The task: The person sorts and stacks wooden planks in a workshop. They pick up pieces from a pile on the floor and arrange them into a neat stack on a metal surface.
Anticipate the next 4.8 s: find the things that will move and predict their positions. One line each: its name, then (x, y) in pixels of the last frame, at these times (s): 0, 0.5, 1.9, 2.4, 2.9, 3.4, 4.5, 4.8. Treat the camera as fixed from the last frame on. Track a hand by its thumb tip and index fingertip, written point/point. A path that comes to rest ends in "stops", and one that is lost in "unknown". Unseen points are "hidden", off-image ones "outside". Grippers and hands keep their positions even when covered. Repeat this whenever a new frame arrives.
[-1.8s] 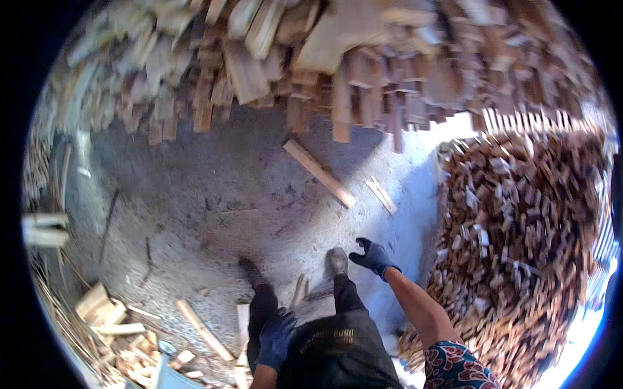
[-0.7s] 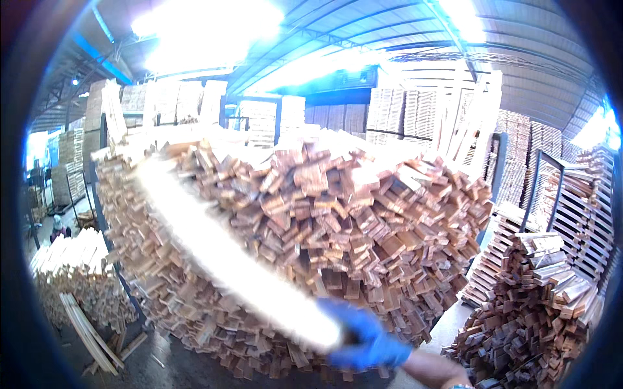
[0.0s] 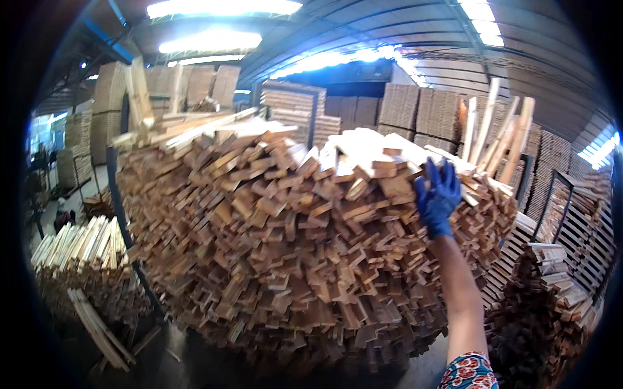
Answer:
right hand: (422, 177)/(433, 159) (311, 309)/(315, 293) (102, 330)/(104, 334) unknown

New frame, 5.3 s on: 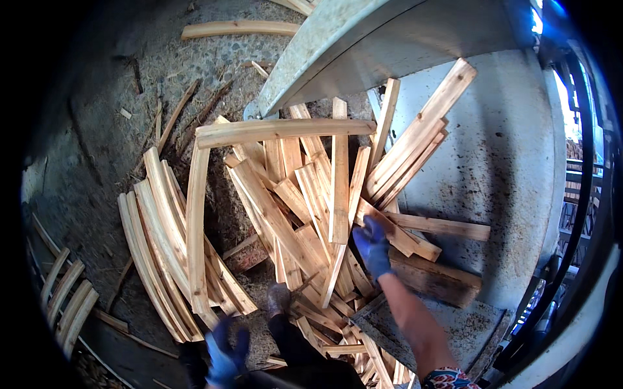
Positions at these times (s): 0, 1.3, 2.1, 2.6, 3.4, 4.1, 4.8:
long knotted plank: (285, 129) (342, 175) (334, 239) (202, 285) hidden hidden hidden
bunch of wide pale planks: (339, 173) (332, 190) (297, 227) (168, 260) (157, 250) stops
large bundle of planks: hidden hidden hidden (290, 259) (293, 243) (270, 228) (269, 209)
long tan plank: hidden hidden hidden hidden (421, 247) (421, 247) (412, 176)
left hand: (244, 331)/(233, 312) (337, 223)/(334, 225) (322, 329)/(315, 317) (218, 355)/(207, 342) (293, 274)/(274, 259) (269, 234)/(259, 223) (254, 222)/(235, 205)
right hand: (354, 232)/(365, 219) (355, 204)/(357, 193) (327, 308)/(327, 302) (203, 336)/(210, 316) (334, 266)/(342, 244) (310, 267)/(309, 255) (375, 201)/(395, 192)

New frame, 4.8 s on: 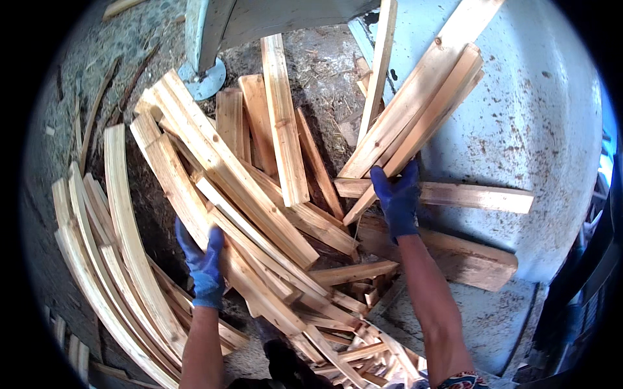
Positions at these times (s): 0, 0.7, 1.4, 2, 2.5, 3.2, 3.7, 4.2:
large bundle of planks: (229, 209) (225, 203) (228, 201) (230, 226) (127, 344) (124, 320) (106, 307) (106, 307)
long tan plank: (419, 131) (279, 182) (268, 181) (302, 218) (157, 340) (168, 278) (199, 269) (182, 266)
pale knotted plank: hidden hidden hidden hidden hidden (97, 219) (82, 242) (86, 255)
left hand: (214, 232)/(183, 214) (208, 239)/(206, 224) (225, 241)/(231, 234) (275, 321)/(264, 301) (136, 377)/(132, 357) (85, 334)/(88, 320) (90, 353)/(69, 332) (120, 367)/(90, 344)
right hand: (377, 170)/(401, 154) (322, 154)/(325, 140) (294, 164)/(289, 160) (302, 203)/(286, 205) (134, 333)/(145, 322) (181, 342)/(180, 339) (243, 343)/(246, 335) (239, 317)/(245, 282)

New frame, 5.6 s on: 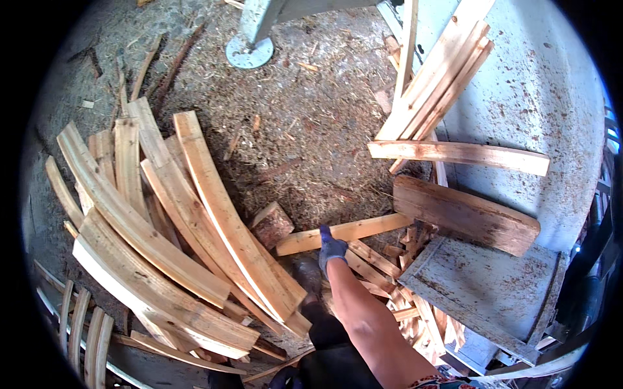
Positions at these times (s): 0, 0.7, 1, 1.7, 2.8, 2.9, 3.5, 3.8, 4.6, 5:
yellowish wooden plank: (346, 231) (260, 297) (214, 225) (214, 225) (214, 225) (214, 225) (214, 225) hidden hidden hidden
pinkish wooden plank: (459, 153) (459, 153) (459, 153) (339, 233) (188, 253) (188, 253) (188, 253) hidden hidden hidden
narrow wooden slat: hidden hidden hidden (435, 100) (390, 194) (341, 204) (338, 197) (383, 221) hidden hidden
narrow reddish slat: (446, 105) (446, 105) (446, 105) (446, 105) (512, 194) (509, 163) (435, 94) stops
bunch of thick long planks: (102, 367) (102, 367) (102, 367) (102, 367) (102, 367) (102, 367) (102, 367) (102, 367) (102, 367) (112, 376)
left hand: (295, 379)/(293, 370) outside/(282, 387) outside/(278, 387) outside/(308, 383) (295, 362)/(289, 351) (335, 306)/(321, 281) (290, 241)/(279, 212) (343, 287)/(332, 274) outside unknown
right hand: (323, 226)/(336, 235) (289, 367)/(284, 342) (405, 206)/(412, 177) (395, 302)/(388, 281) (426, 234)/(428, 227) (374, 294)/(369, 292) (343, 217)/(328, 223) (376, 238)/(354, 235) (207, 333)/(192, 309) unknown

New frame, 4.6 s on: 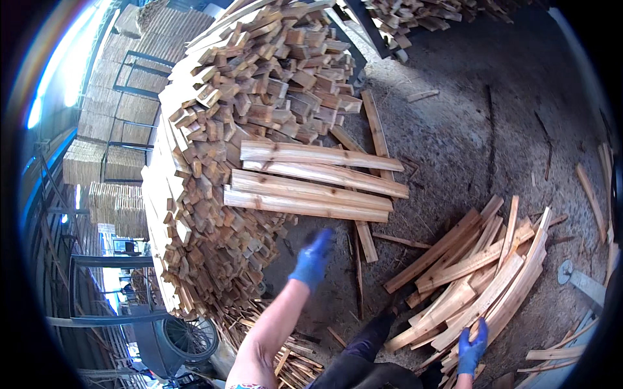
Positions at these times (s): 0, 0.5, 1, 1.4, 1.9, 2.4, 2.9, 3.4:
pair of long planks: (321, 165) (308, 160) (303, 167) (368, 166) hidden hidden outside outside
bunch of thick long planks: (307, 197) (293, 195) (287, 197) (310, 236) (457, 277) (563, 312) (556, 293) (544, 286)
left hand: (331, 242)/(329, 233) (303, 203)/(303, 199) (318, 203)/(317, 196) (336, 233)/(341, 222) (379, 282)/(389, 232) (557, 314)/(557, 288) (549, 296)/(545, 286) (534, 279)/(539, 264)
right hand: (463, 330)/(478, 319) (337, 195)/(339, 156) (314, 181)/(308, 150) (379, 203)/(394, 175) unknown

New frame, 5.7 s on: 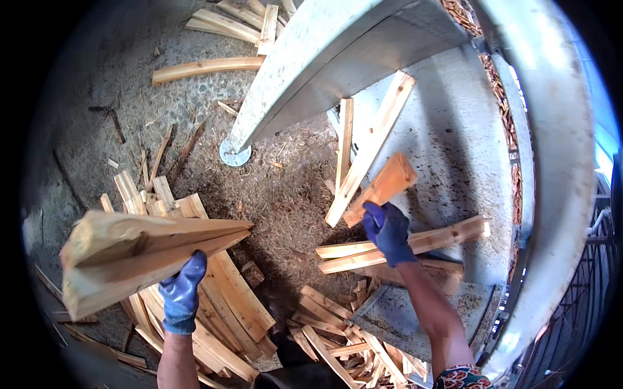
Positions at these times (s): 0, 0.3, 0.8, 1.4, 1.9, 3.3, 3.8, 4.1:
narrow reddish slat: (382, 189) (371, 324) (233, 370) (217, 341) (205, 315) stops
bunch of thick long planks: (151, 253) (117, 219) (76, 237) (297, 375) (348, 338) (207, 291) (259, 347) (241, 279)
narrow wooden plank: hidden hidden hidden hidden hidden (381, 177) (259, 265) (284, 212)
left hand: (197, 258)/(187, 246) (143, 246)/(133, 229) (59, 269)/(56, 253) (291, 377)/(308, 336) (359, 344)/(399, 325) (240, 272)/(237, 249) (265, 310)/(259, 277) (270, 297)/(261, 259)
right hand: (369, 216)/(369, 207) (340, 334)/(333, 317) (221, 385)/(211, 371) (313, 351)/(317, 306) (374, 348)/(367, 338) (371, 178)/(390, 160) (268, 298)/(274, 236) (304, 258)/(296, 230)

